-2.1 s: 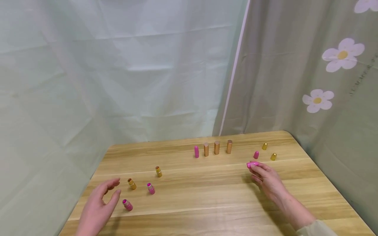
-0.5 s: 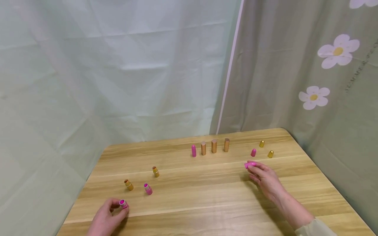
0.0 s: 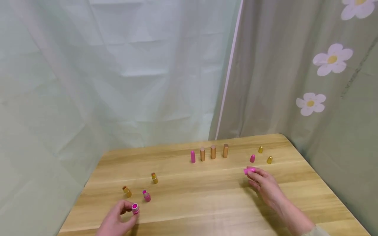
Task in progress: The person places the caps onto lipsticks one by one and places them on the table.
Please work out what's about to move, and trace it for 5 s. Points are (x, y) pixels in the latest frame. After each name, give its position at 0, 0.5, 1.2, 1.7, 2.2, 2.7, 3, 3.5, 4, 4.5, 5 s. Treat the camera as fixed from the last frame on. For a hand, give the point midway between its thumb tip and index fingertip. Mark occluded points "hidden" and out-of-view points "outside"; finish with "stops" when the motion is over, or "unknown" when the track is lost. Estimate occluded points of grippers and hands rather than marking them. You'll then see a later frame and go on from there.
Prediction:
pink lipstick cap: (249, 170) (250, 170) (242, 167) (232, 167) (221, 171) (214, 174) (211, 175) (210, 175) (210, 175) (207, 174) (192, 168)
pink lipstick tube: (135, 209) (146, 207) (181, 186) (190, 181) (198, 177) (198, 175) (198, 175) (199, 176) (200, 178) (201, 179) (191, 172)
left hand: (130, 214) (141, 211) (176, 189) (184, 184) (192, 180) (193, 177) (193, 177) (195, 177) (196, 180) (197, 181) (187, 171)
right hand: (241, 171) (241, 170) (234, 168) (224, 168) (213, 171) (207, 175) (203, 176) (202, 176) (202, 176) (200, 175) (213, 173)

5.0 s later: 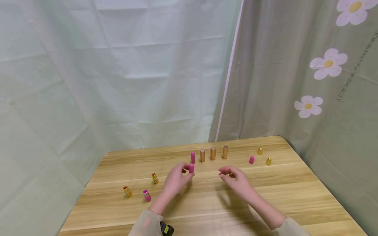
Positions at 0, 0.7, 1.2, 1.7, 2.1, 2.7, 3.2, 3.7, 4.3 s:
pink lipstick cap: (192, 168) (186, 160) (185, 156) stops
pink lipstick tube: (191, 172) (186, 164) stops
left hand: (187, 172) (180, 165) (179, 162) (174, 151) (174, 147) (190, 168) (208, 195) (216, 204) (214, 205)
right hand: (213, 174) (228, 178) (229, 179) (238, 174) (248, 170) (252, 162) (247, 158) (246, 159) (243, 159)

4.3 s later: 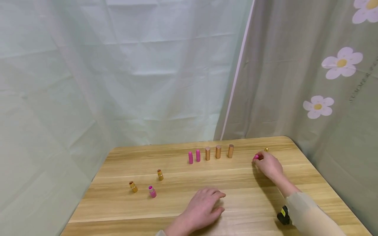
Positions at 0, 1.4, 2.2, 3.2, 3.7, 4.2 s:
pink lipstick cap: (256, 158) (243, 166) (240, 167) (238, 169) (236, 170) (230, 168)
pink lipstick tube: (152, 191) (152, 191) (152, 191) (156, 190) (172, 186) (187, 181)
left hand: (219, 203) (152, 183) (147, 194) (150, 195) (165, 190) (181, 183)
right hand: (249, 159) (235, 165) (232, 167) (230, 169) (228, 169) (223, 168)

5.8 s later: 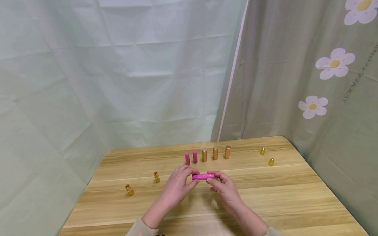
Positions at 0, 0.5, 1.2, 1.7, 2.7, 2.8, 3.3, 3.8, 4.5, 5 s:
pink lipstick cap: (209, 176) (209, 176) (208, 178) (196, 174) (183, 164) (182, 163) (177, 159) stops
pink lipstick tube: (197, 177) (199, 178) (199, 181) (195, 179) (183, 168) (182, 167) (178, 163) stops
left hand: (193, 179) (195, 179) (196, 182) (191, 179) (177, 169) (176, 167) (171, 161) (169, 150) (199, 167) (220, 189)
right hand: (201, 177) (202, 177) (201, 178) (205, 175) (233, 174) (234, 174) (237, 174) (249, 166) (271, 152) (266, 159)

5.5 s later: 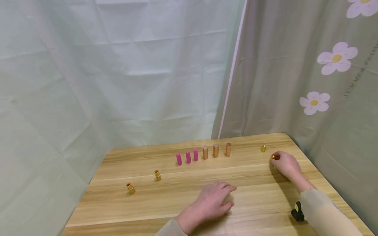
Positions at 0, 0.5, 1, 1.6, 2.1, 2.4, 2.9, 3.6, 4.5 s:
gold lipstick cap: (272, 158) (265, 157) (251, 157) (237, 161) (231, 164) (228, 166) (226, 168) (226, 169) (222, 170)
gold lipstick tube: (158, 176) (158, 176) (158, 176) (158, 176) (158, 176) (158, 176) (158, 175) (164, 175) (184, 176)
left hand: (229, 197) (221, 192) (209, 189) (184, 178) (155, 170) (149, 172) (151, 177) (158, 178) (180, 179)
right hand: (266, 159) (258, 156) (244, 157) (230, 160) (224, 164) (220, 166) (218, 168) (219, 169) (214, 170)

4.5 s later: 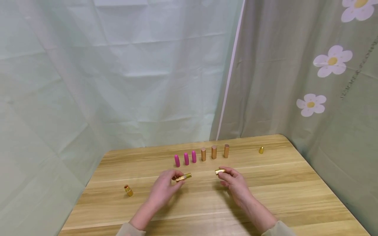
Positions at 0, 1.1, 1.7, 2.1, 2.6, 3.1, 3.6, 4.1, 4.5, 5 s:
gold lipstick cap: (220, 171) (205, 178) (205, 178) (204, 178) (191, 175) (171, 165) (168, 161) (168, 160) (168, 160) hidden
gold lipstick tube: (182, 178) (195, 179) (194, 179) (194, 179) (186, 179) (171, 170) (170, 166) stops
left hand: (178, 180) (191, 182) (192, 181) (192, 181) (182, 181) (165, 171) (163, 168) (160, 162) (154, 156) (170, 163)
right hand: (212, 172) (199, 178) (198, 179) (197, 178) (200, 176) (222, 172) (236, 171) (240, 170) (250, 165) (263, 156)

